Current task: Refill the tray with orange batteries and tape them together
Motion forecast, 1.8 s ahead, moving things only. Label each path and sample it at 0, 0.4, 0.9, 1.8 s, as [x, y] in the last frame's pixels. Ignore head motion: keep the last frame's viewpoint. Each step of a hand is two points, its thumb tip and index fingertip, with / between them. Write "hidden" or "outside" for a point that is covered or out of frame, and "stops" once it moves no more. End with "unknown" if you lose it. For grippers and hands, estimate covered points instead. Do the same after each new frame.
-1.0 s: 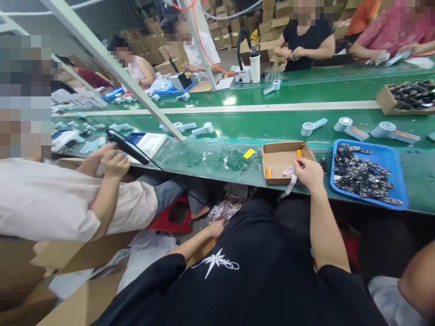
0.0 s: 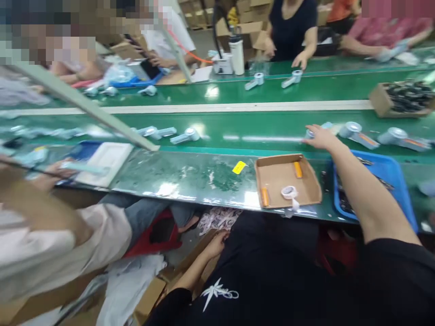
light blue handheld fan: [186, 136] [186, 136] [212, 157] [205, 171]
light blue handheld fan: [317, 132] [288, 128] [250, 148] [217, 171]
right hand: [303, 138]/[305, 126] [285, 136]/[282, 127] [252, 164]/[239, 150] [284, 184]/[289, 176]

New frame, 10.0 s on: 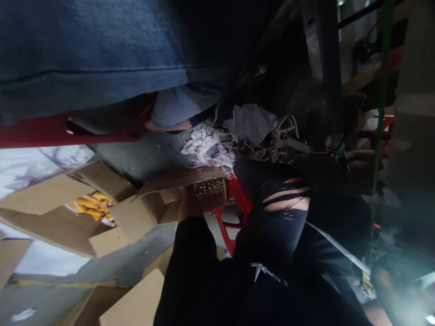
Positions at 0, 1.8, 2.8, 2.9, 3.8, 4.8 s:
white tape roll: hidden hidden [398, 278] [398, 278] [433, 304] outside

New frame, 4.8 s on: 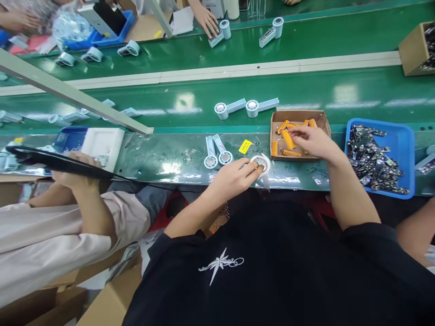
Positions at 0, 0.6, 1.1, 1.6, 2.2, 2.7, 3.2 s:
white tape roll: [260, 164] [268, 152] [275, 159] [276, 162] [283, 183] [257, 174] [257, 174]
orange battery: [288, 139] [287, 134] [298, 144] [286, 154] [361, 111] [357, 127] [322, 87]
light blue handheld fan: [260, 107] [260, 107] [260, 107] [260, 107] [260, 107] [284, 105] [293, 110]
left hand: [251, 171]/[262, 168] [258, 159]/[267, 160] [265, 167]/[272, 166] [265, 167]/[260, 176] [275, 184]/[276, 182] [285, 105]/[282, 105] [288, 114]/[285, 109]
right hand: [291, 136]/[285, 130] [280, 138]/[282, 130] [295, 156]/[296, 143] [288, 162]/[288, 164] [359, 120]/[350, 113] [348, 132]/[371, 116] [316, 95]/[323, 79]

